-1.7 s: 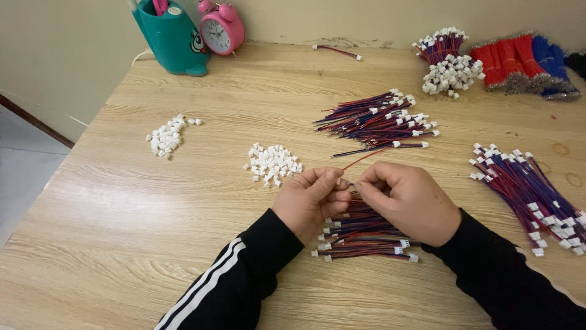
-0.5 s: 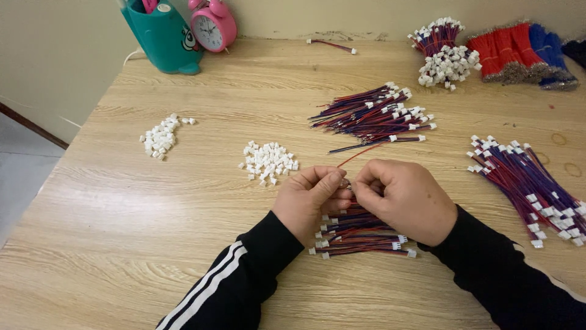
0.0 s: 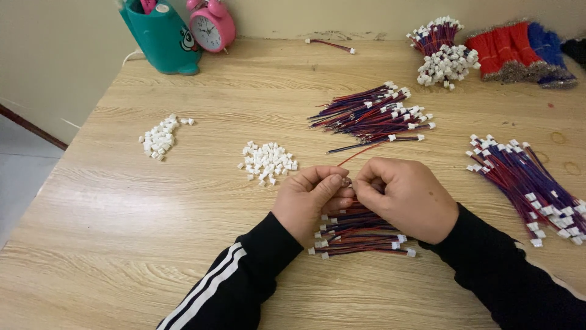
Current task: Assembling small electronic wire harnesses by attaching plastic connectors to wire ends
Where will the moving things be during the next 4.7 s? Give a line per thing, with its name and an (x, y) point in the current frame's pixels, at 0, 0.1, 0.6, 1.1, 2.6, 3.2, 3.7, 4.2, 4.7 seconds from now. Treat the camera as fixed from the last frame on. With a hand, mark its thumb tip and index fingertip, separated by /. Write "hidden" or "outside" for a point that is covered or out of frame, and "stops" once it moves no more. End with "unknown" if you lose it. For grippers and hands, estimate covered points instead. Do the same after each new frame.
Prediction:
left hand: (340, 177)/(345, 174) (340, 178)/(345, 175) (340, 176)/(343, 166) (336, 175)/(339, 166) (343, 183)/(343, 171) (331, 172)/(332, 160) (335, 178)/(336, 165) stops
right hand: (355, 185)/(361, 189) (356, 185)/(359, 188) (357, 186)/(361, 190) (358, 184)/(363, 189) (352, 188)/(356, 195) (344, 187)/(343, 186) (353, 182)/(360, 188) (355, 186)/(363, 191) (350, 186)/(355, 191)

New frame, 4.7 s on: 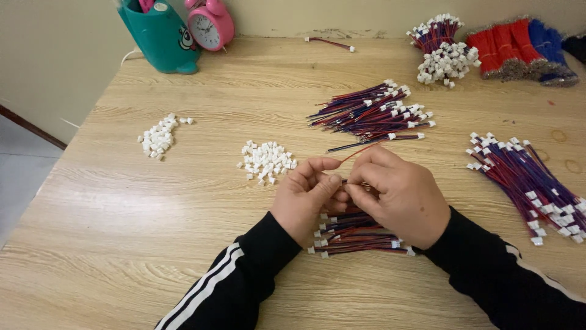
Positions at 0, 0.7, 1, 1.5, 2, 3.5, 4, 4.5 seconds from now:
bunch of finished wire harnesses: (357, 232) (357, 232) (357, 232) (357, 232) (371, 228) (488, 195) stops
red, blue and black wire harness: (399, 137) (399, 137) (399, 137) (399, 137) (399, 137) (399, 137) (375, 157) (377, 164)
left hand: (338, 177)/(337, 167) (345, 186)/(343, 189) (342, 189)/(346, 180) (339, 184)/(345, 174) (322, 173)/(328, 156) unknown
right hand: (350, 186)/(354, 191) (396, 175)/(403, 171) (401, 155)/(401, 151) (392, 146)/(394, 139) (357, 247)/(359, 197) (411, 151)/(412, 132) (407, 159)/(404, 143) (400, 175)/(407, 172)

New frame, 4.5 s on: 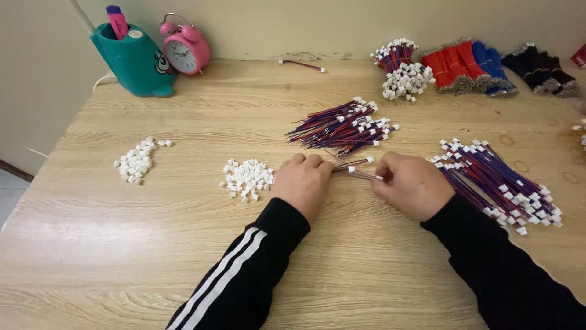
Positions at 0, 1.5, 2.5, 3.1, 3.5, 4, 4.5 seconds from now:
red, blue and black wire harness: (353, 174) (346, 197) (332, 192) (356, 190) (355, 195) (359, 192) (360, 195)
left hand: (325, 174)/(327, 171) (316, 200)/(316, 208) (314, 195)/(315, 198) (264, 166)/(262, 161) (278, 174)/(273, 179) (288, 177)/(291, 172) (312, 188)/(319, 185)
right hand: (376, 183)/(382, 180) (344, 201)/(342, 187) (336, 192)/(333, 187) (337, 188)/(343, 198) (334, 194)/(336, 202) (334, 193)/(338, 201) (337, 196)/(341, 202)

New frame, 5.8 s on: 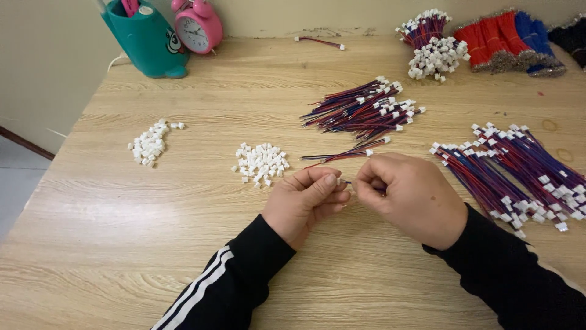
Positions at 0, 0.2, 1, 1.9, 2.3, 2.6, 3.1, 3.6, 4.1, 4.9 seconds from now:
red, blue and black wire harness: (378, 189) (379, 189) (377, 188) (367, 182) (370, 182) (366, 185) (363, 185) (375, 205) (369, 218) (369, 218)
red, blue and black wire harness: (336, 156) (336, 156) (336, 156) (336, 156) (336, 156) (336, 156) (336, 156) (336, 156) (342, 156) (356, 172)
small white plastic connector: (340, 182) (340, 182) (342, 184) (332, 179) (335, 180) (335, 180) (336, 179) (334, 201) (331, 223) (331, 223)
left hand: (334, 180)/(336, 176) (334, 180)/(336, 176) (337, 182)/(341, 181) (328, 177)/(329, 172) (332, 179)/(331, 170) (331, 179)/(330, 170) (332, 177)/(332, 169) (340, 193)/(341, 189) (328, 181)/(333, 177) (340, 177)/(344, 178)
right hand: (362, 185)/(367, 189) (362, 187)/(367, 192) (360, 187)/(364, 192) (351, 185)/(353, 187) (357, 183)/(362, 187) (354, 186)/(356, 188) (349, 184)/(348, 188) (390, 150)/(388, 143) (365, 157)/(368, 153) (376, 165)/(362, 159)

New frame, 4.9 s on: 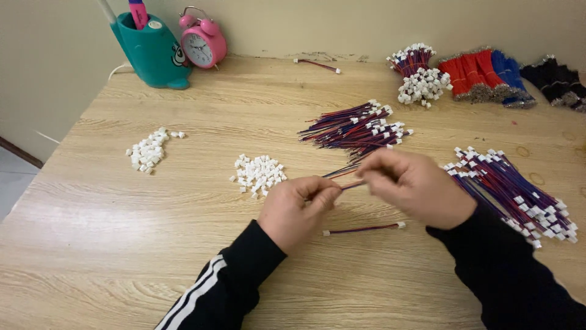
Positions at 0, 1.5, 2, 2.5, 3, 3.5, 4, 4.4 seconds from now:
red, blue and black wire harness: (352, 185) (352, 184) (366, 191) (367, 194) stops
left hand: (337, 189)/(340, 190) (326, 189)/(327, 187) (272, 159)/(274, 158) (287, 178)/(285, 174) (326, 194)/(329, 182) (325, 195)/(328, 184) stops
right hand: (369, 179)/(356, 174) (347, 187)/(341, 181) (347, 187)/(349, 196) (346, 195)/(346, 200) stops

